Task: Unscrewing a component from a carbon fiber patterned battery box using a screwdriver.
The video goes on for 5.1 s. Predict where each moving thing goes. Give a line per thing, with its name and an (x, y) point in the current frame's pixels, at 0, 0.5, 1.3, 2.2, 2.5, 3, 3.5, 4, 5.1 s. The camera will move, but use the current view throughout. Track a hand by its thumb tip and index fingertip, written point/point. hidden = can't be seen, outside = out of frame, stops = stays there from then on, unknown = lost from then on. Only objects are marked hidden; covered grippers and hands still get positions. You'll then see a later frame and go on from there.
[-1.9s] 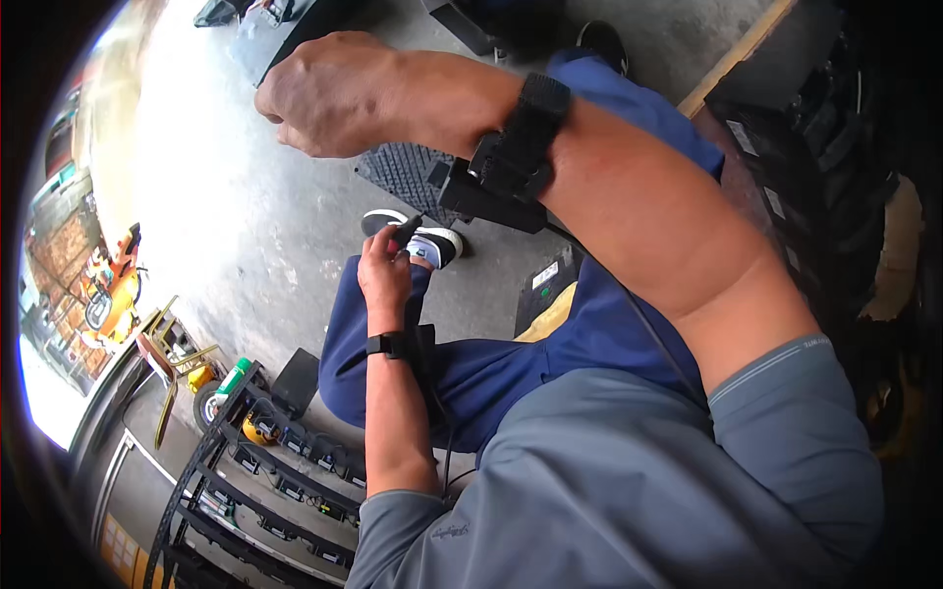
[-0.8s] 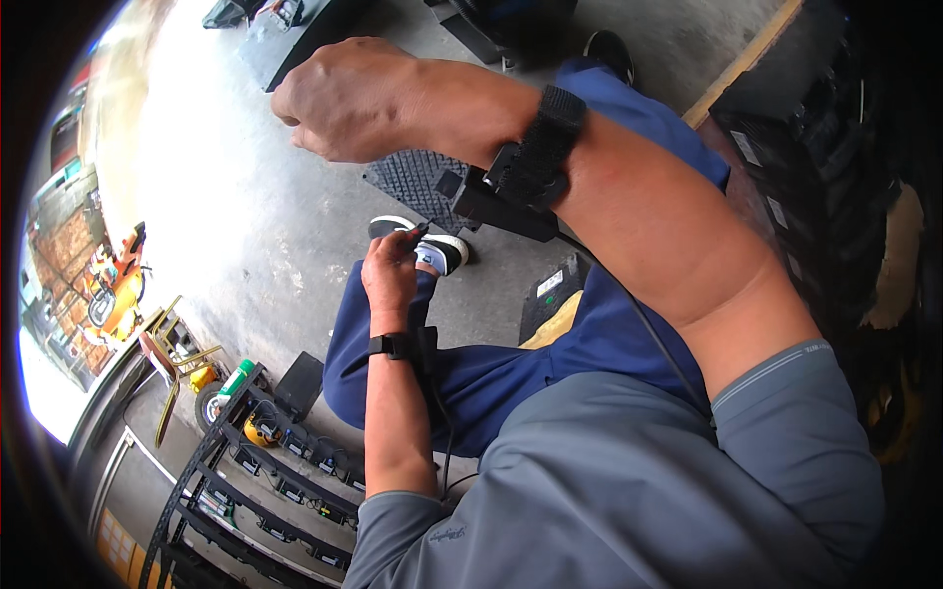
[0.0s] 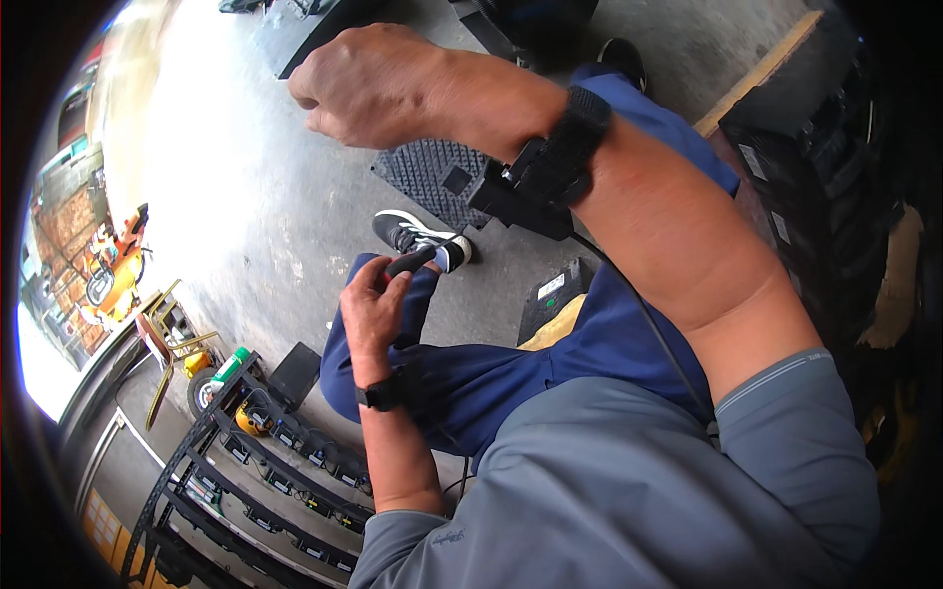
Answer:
black and red screwdriver: (417, 259) (442, 257) (463, 248) (464, 239) stops
left hand: (404, 274)/(390, 262) (436, 273)/(418, 260) (469, 261)/(458, 250) (470, 261)/(450, 249) (470, 253)/(448, 239) (467, 258)/(453, 237) (479, 255)/(460, 239) (469, 260)/(456, 248) (482, 255)/(465, 249)
right hand: (318, 114)/(323, 103) (320, 112)/(321, 100) (313, 115)/(323, 102) (319, 113)/(326, 103) (316, 114)/(325, 105) (315, 118)/(322, 105) (318, 118)/(326, 107) (318, 117)/(326, 106) (332, 132)/(337, 114)

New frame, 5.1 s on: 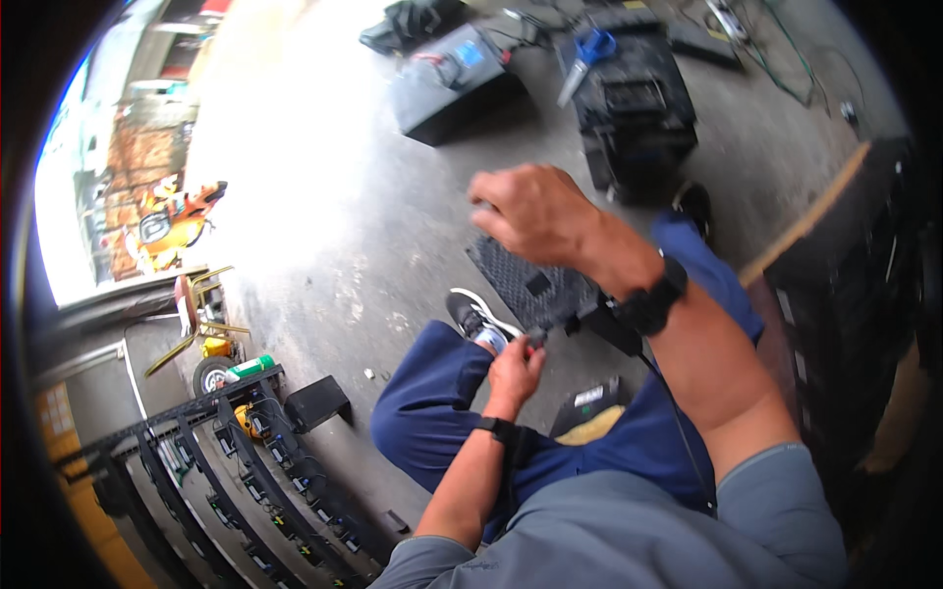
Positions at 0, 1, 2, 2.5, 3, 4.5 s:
black and red screwdriver: (535, 337) (537, 335) (542, 340) (506, 342) (535, 343) (534, 335)
left hand: (543, 353)/(529, 343) (549, 343)/(535, 330) (546, 352)/(543, 336) (520, 344)/(514, 339) (539, 357)/(527, 337) (531, 355)/(521, 342)
right hand: (478, 216)/(483, 202) (494, 213)/(497, 198) (492, 228)/(492, 212) (454, 229)/(456, 227) (460, 215)/(468, 203) (469, 204)/(467, 193)

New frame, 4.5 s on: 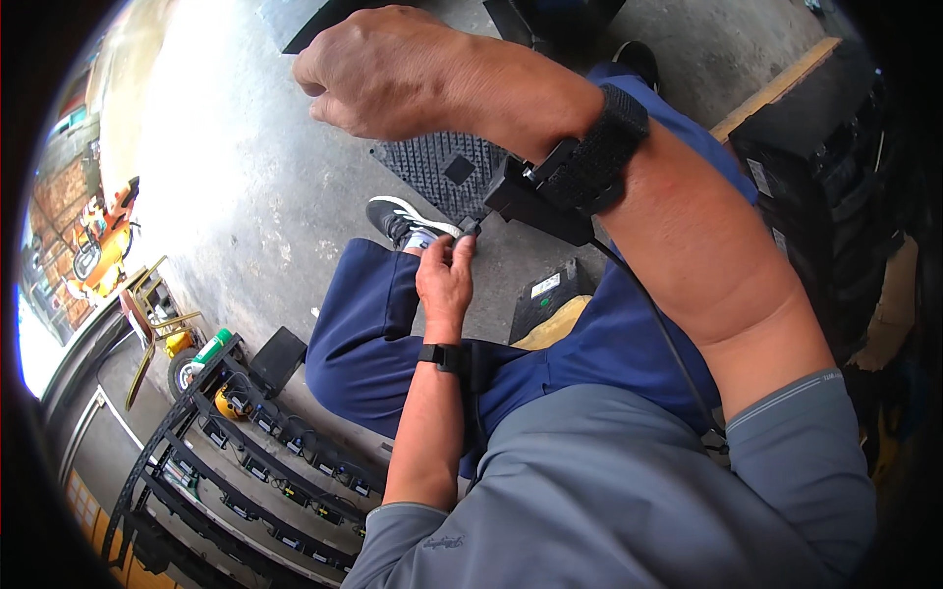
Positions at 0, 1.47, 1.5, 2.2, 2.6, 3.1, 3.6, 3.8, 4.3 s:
right hand: (327, 95)/(326, 84) (322, 101)/(329, 94) (318, 100)/(331, 91) (332, 106)/(322, 102) (338, 107)/(336, 102) (330, 104)/(328, 100) (338, 107)/(341, 101) (334, 102)/(334, 98) (338, 108)/(331, 101)

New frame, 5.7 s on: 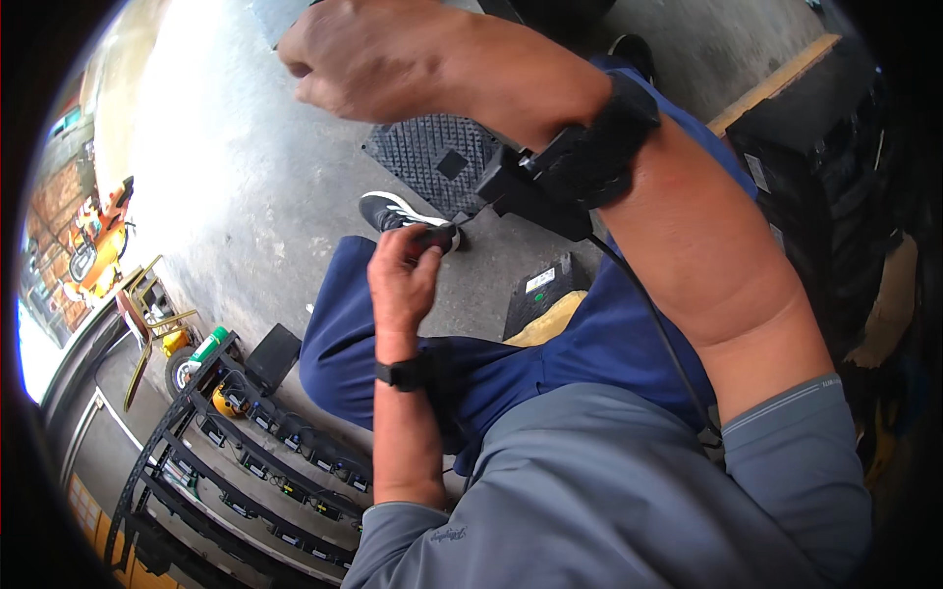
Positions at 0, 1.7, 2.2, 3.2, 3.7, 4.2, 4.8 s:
black and red screwdriver: (436, 236) (409, 53) (414, 65) (413, 69) (400, 71) (393, 79) (401, 69)
left hand: (433, 250)/(424, 230) (501, 129)/(481, 123) (471, 101)/(447, 108) (460, 92)/(440, 85) (461, 88)/(442, 86) (466, 96)/(448, 89) (470, 94)/(449, 90)
right hand: (334, 76)/(325, 70) (414, 53)/(396, 34) (431, 58)/(405, 51) (404, 62)/(401, 39) (391, 69)/(385, 46) (381, 68)/(370, 47) (395, 67)/(387, 40)

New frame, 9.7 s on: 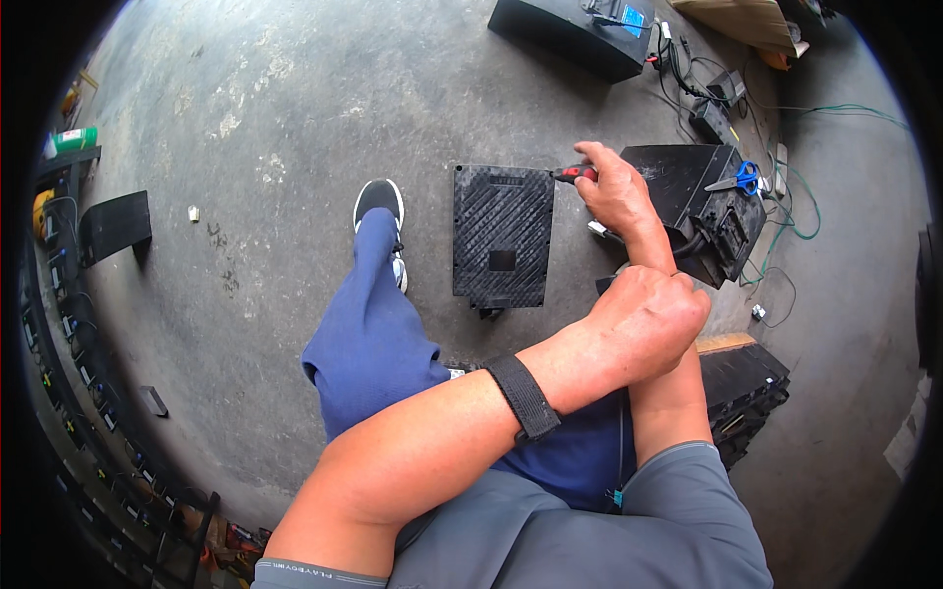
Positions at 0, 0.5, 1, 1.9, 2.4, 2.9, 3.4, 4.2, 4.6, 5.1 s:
black and red screwdriver: (572, 174) (573, 168) (573, 168) (570, 173) (577, 173) (629, 174) (624, 216) (416, 144) (419, 145) (438, 149)
left hand: (676, 324)/(673, 316) (677, 325)/(672, 316) (677, 325)/(672, 316) (675, 325)/(671, 317) (674, 330)/(672, 321) (661, 304)/(660, 285) (606, 231)/(617, 185) (408, 148)/(404, 116) (404, 150)/(405, 121) (438, 139)/(410, 137)
right hand: (574, 170)/(585, 144) (578, 172)/(589, 149) (578, 173)/(589, 151) (575, 173)/(588, 153) (572, 175)/(591, 171) (642, 184)/(657, 173) (633, 238)/(645, 209) (684, 242)/(687, 224) stops

